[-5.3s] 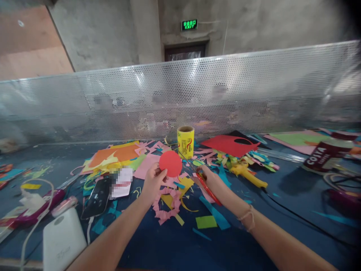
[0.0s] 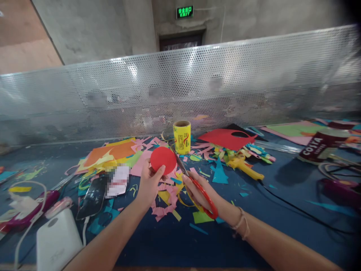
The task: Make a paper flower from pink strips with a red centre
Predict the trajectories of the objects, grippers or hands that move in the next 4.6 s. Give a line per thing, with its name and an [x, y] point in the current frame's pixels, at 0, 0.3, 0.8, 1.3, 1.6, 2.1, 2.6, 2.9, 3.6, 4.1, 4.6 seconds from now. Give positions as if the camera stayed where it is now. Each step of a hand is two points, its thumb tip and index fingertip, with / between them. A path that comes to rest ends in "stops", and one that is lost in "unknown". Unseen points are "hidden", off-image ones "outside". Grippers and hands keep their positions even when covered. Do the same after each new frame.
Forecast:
red paper circle: [163, 160] [167, 165] [165, 161] [168, 162] [174, 165] [199, 144] [230, 120] [169, 165] [170, 171] [171, 169] [179, 163]
red and yellow handled scissors: hidden [195, 184] [194, 182] [198, 185] [198, 192] stops
pink paper strip ring: [165, 202] [165, 202] [165, 202] [165, 202] [165, 202] [162, 200] [167, 171] [167, 167] [169, 172] [170, 171] [158, 173]
left hand: [166, 167]/[161, 164] [172, 171]/[166, 168] [167, 167]/[162, 164] [163, 164]/[165, 166] [170, 168]/[171, 167] [159, 189]/[159, 188] [162, 164]/[157, 164] [161, 162]/[157, 164] [163, 165]/[158, 166] [162, 164]/[161, 162] [155, 161]/[153, 161]

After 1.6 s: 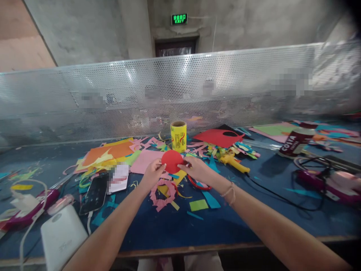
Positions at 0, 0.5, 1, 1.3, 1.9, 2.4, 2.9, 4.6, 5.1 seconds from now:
red paper circle: [172, 161] [195, 142] [220, 121] [168, 161] [169, 166] [169, 165] [177, 160] [158, 156] [162, 157]
red and yellow handled scissors: [197, 181] [197, 181] [197, 181] [197, 181] [197, 181] [197, 181] [197, 181] [186, 187] [185, 200]
pink paper strip ring: [163, 193] [162, 193] [167, 165] [167, 161] [169, 166] [169, 165] [158, 168] [164, 192] [164, 192]
left hand: [168, 164]/[170, 163] [159, 184]/[158, 183] [162, 160]/[156, 160] [161, 159]/[156, 161] [162, 162]/[157, 163] [162, 161]/[160, 159] [154, 159]/[152, 159] [160, 159]/[157, 153] [163, 160]/[161, 154]

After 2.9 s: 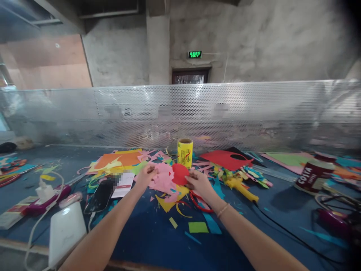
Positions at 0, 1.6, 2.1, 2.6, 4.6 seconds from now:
red paper circle: [180, 174] [163, 167] [167, 169] [166, 168] hidden
red and yellow handled scissors: [199, 199] [187, 190] [185, 198] hidden [186, 199]
pink paper strip ring: [162, 178] [164, 201] stops
left hand: [159, 169]/[157, 169] [165, 170]/[163, 164] [167, 171]/[166, 166] [167, 171]/[166, 166] unknown
right hand: [184, 176]/[187, 176] [183, 179]/[188, 180] [181, 183]/[186, 184] unknown

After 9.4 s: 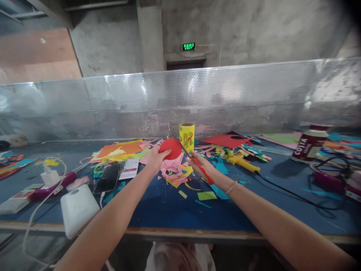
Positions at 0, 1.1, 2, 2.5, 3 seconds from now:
left hand: [171, 150]/[170, 149] [174, 154]/[172, 149] [168, 146]/[166, 141] stops

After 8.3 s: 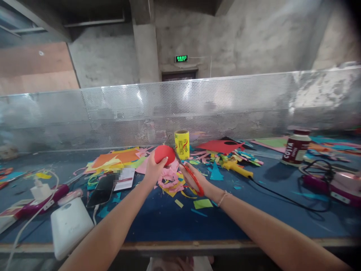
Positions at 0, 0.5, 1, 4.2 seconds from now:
red and yellow handled scissors: [191, 175] [190, 175] [190, 175] [193, 166]

